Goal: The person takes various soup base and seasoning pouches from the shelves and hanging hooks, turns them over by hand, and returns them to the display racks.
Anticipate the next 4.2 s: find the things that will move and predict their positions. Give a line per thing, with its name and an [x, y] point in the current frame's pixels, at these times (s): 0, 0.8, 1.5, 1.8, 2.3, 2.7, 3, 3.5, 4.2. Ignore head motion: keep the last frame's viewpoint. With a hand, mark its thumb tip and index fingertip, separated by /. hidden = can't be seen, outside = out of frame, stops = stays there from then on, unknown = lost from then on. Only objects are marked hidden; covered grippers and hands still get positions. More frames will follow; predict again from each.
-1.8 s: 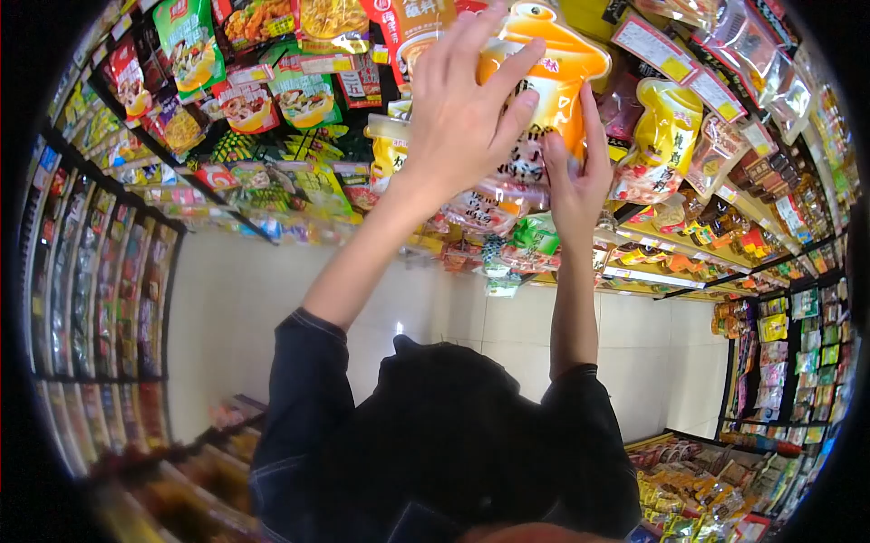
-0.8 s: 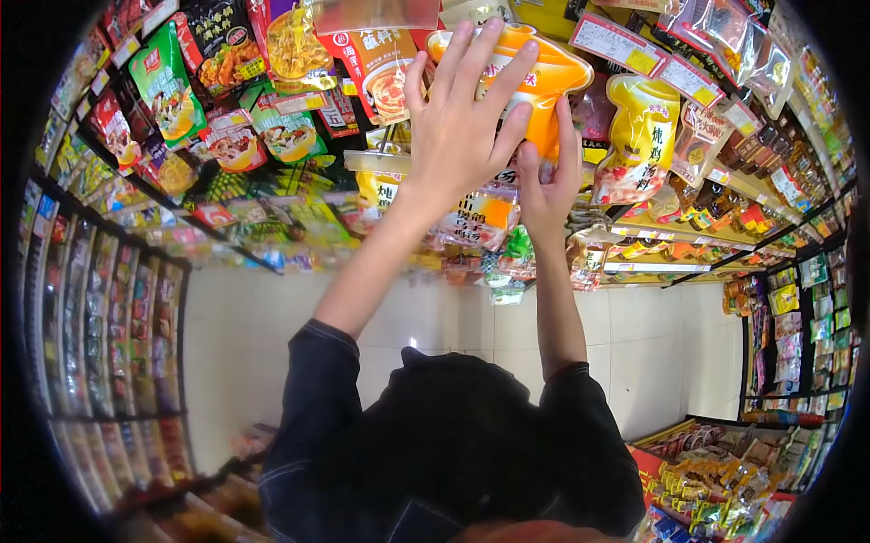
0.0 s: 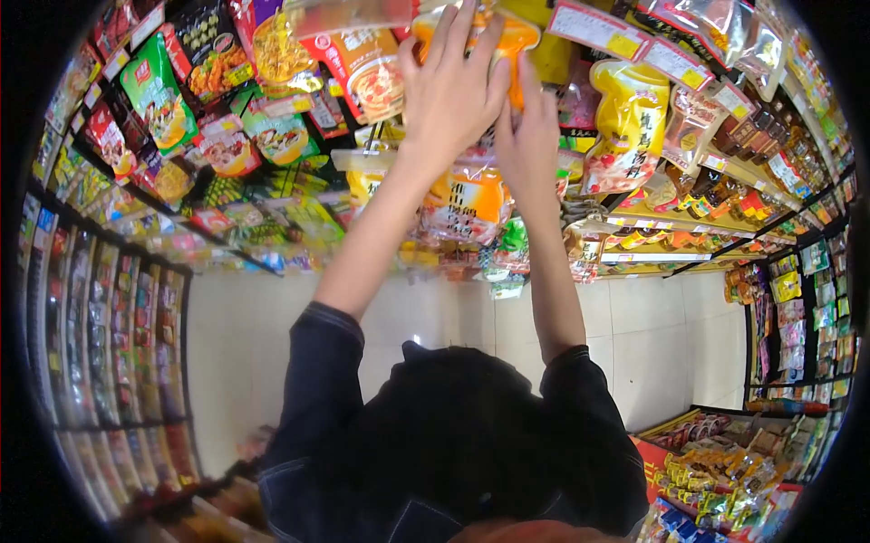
orange pigeon soup seasoning pouch: [483, 75] [475, 99] stops
yellow chicken soup seasoning pouch: [371, 190] [386, 185] [375, 315] [438, 300] [359, 196] [343, 98] [360, 91] [357, 98] [364, 87]
left hand: [502, 62]/[502, 23] [396, 222]/[347, 202] [373, 352]/[375, 288] [421, 329]/[399, 275] [335, 116]/[346, 116] [323, 28]/[331, 20] [329, 22]/[336, 3] [334, 16]/[335, 4] [360, 255]/[355, 243]
right hand: [502, 102]/[526, 60] [477, 323]/[469, 318] [473, 313]/[470, 289] [459, 293]/[462, 253] [436, 237]/[432, 205] [489, 300]/[484, 286] [496, 322]/[492, 312] [506, 322]/[503, 314] [568, 251]/[576, 238]

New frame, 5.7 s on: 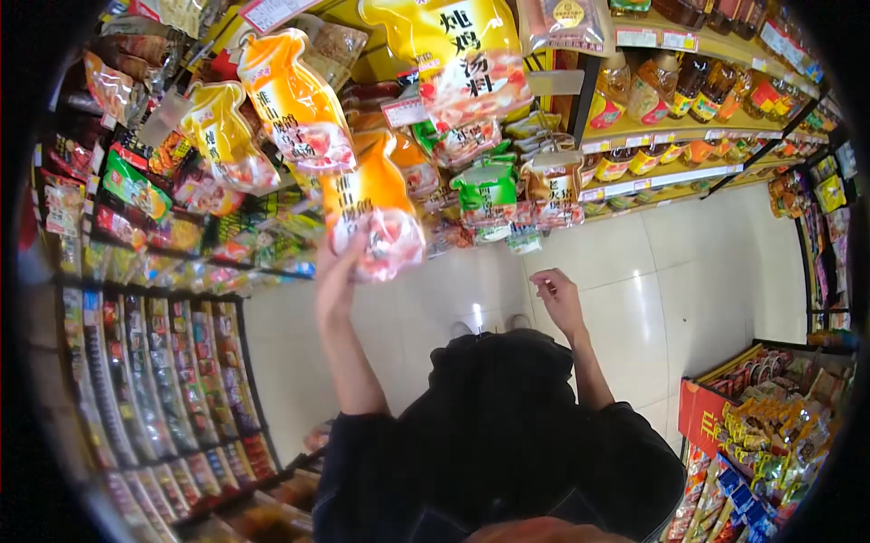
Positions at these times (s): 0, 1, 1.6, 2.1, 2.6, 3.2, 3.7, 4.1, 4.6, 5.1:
orange pigeon soup seasoning pouch: [370, 206] [595, 89] [562, 32] [553, 17] [564, 26] [565, 31] stops
left hand: [359, 236]/[350, 217] [547, 289]/[536, 261] [526, 316]/[524, 302] [516, 315]/[517, 304] [508, 315]/[509, 307] [515, 323]/[517, 317] [508, 330]/[510, 325] [245, 454]/[251, 449] [162, 457]/[161, 454] [185, 364]/[187, 367]
right hand: [540, 284]/[534, 279] [611, 6]/outside outside outside outside outside [667, 101]/[650, 78] [489, 299]/[478, 301] [318, 349]/[317, 348] [282, 318]/[276, 315]

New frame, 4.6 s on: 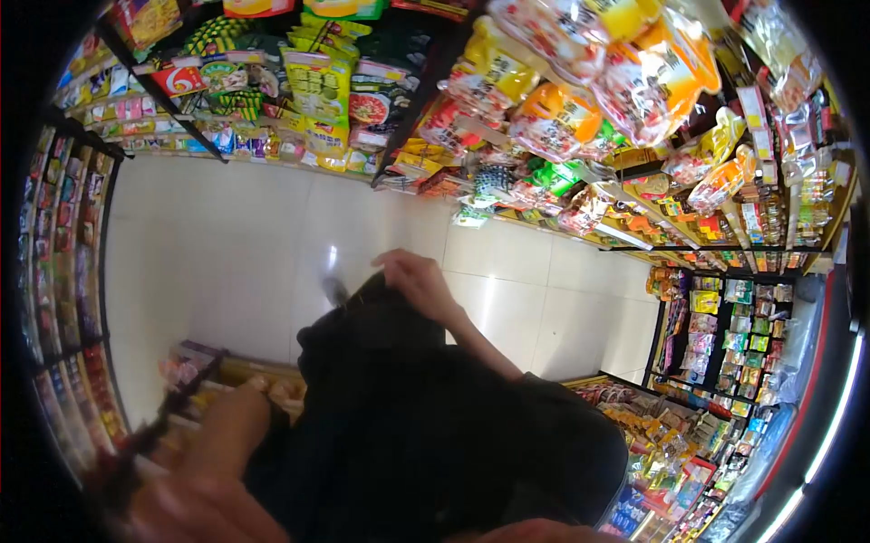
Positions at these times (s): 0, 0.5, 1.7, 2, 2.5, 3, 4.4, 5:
green pickled fish seasoning pouch: hidden hidden hidden hidden [155, 39] [201, 65] outside [239, 5]
left hand: outside [107, 237]/[111, 246] [114, 186]/[120, 188] [111, 175]/[116, 176] [129, 76]/[136, 80] [195, 27]/[201, 27] outside outside
right hand: [390, 266]/[378, 263] [288, 197]/[275, 189] unknown

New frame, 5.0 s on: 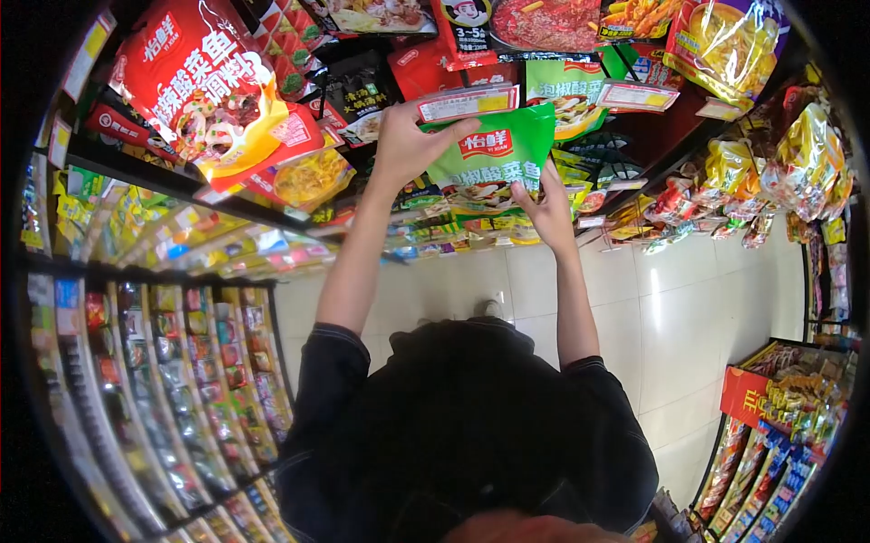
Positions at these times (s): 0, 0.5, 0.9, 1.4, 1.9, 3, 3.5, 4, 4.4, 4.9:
green pickled fish seasoning pouch: [492, 160] [478, 141] [484, 121] [474, 112] [465, 103] stops
red spicy fish seasoning pouch: [201, 88] [201, 88] [201, 88] [201, 88] [230, 121] [349, 282] [360, 186] [362, 173] [350, 173] [337, 166]
left hand: [475, 125]/[466, 104] [451, 104]/[452, 84] [456, 74]/[448, 65] [435, 57]/[423, 42] [419, 309]/[422, 302] [306, 278]/[307, 268] [320, 154]/[319, 141] [318, 143]/[313, 126] [314, 148]/[309, 131] [305, 134]/[305, 125]
right hand: [513, 183]/[520, 161] [502, 159]/[507, 141] [496, 142]/[507, 128] [492, 189]/[504, 179] [227, 26]/outside [363, 271]/[363, 268] [366, 167]/[371, 161] [365, 152]/[368, 145] [360, 165]/[364, 157] [360, 164]/[365, 153]

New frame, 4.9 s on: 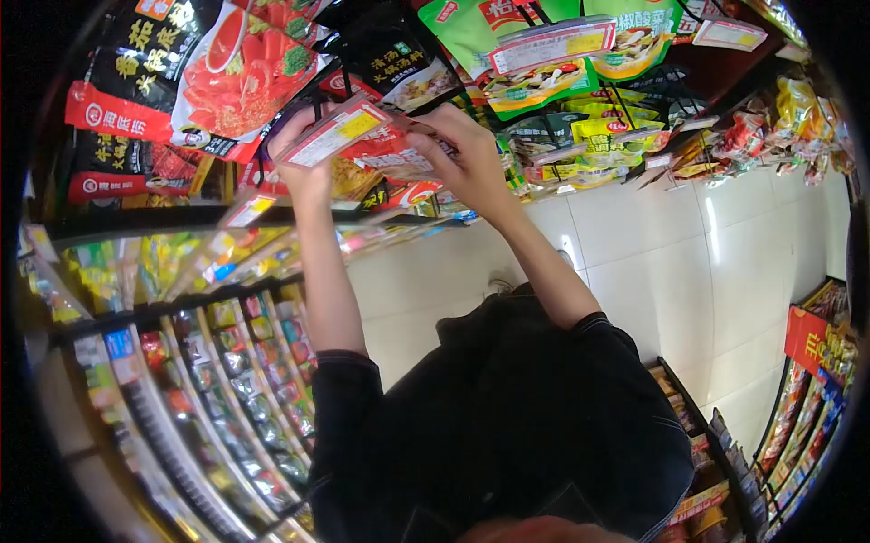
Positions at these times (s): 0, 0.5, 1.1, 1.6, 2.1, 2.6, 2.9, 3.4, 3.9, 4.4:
red spicy fish seasoning pouch: [381, 147] [398, 122] [401, 72] [386, 90] stops
black and red tomato hotpot base pouch: [197, 71] [197, 71] [197, 71] [191, 70] [219, 113] [323, 250] [453, 299] [662, 211] [752, 95] [753, 74]
left hand: [331, 120]/[327, 109] [346, 86]/[339, 74] [374, 94]/[337, 78] [469, 280]/[465, 262] [421, 279]/[417, 267] [413, 283]/[410, 272] [352, 314]/[374, 281] [659, 171]/[649, 159] [771, 72]/[765, 59] [756, 39]/[748, 19]
right hand: [412, 142]/[414, 127] [407, 96]/[419, 86] [472, 197]/[459, 187] [195, 69]/outside [197, 44]/[212, 41] [386, 258]/[380, 179] [509, 300]/[512, 276] [695, 235]/[693, 221] [755, 116]/[748, 104] [763, 85]/[753, 76]

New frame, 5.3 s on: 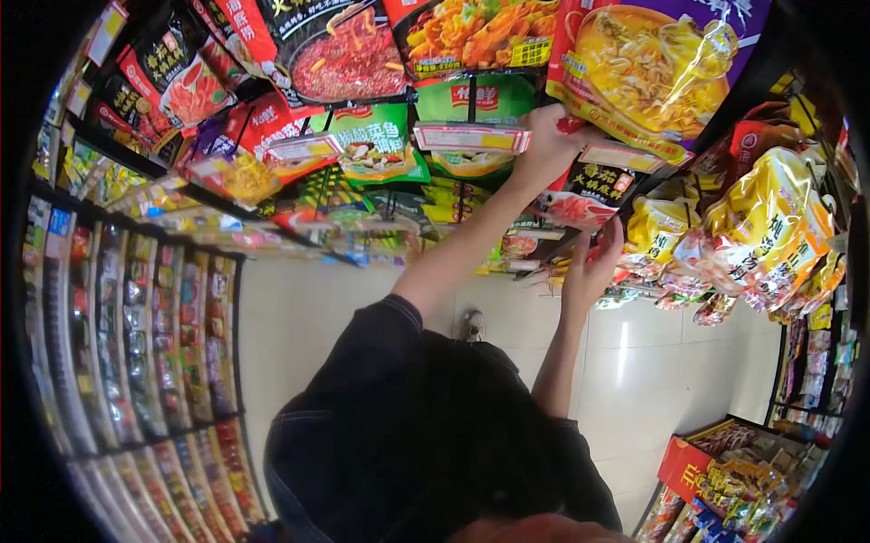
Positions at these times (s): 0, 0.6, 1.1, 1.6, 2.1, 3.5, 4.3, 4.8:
black and red tomato hotpot base pouch: [591, 186] [557, 159] [512, 130] [512, 130] [512, 130] hidden hidden hidden
purple and yellow fish seasoning pouch: [652, 65] [647, 45] [659, 45] [677, 75] [658, 275] [226, 225] [221, 193] [224, 184]
left hand: [599, 133]/[589, 119] [578, 141]/[583, 100] [483, 306]/[505, 277] [446, 323]/[461, 307] [471, 330]/[488, 318] [203, 228]/[202, 219] [177, 198]/[163, 182] [202, 202]/[191, 181]
right hand: [588, 231]/[616, 219] [659, 58]/[739, 54] [585, 59]/[710, 80] [709, 82]/[727, 99] [676, 381]/[679, 394] [197, 235]/[205, 190] [212, 174]/[214, 162] [203, 175]/[206, 164]

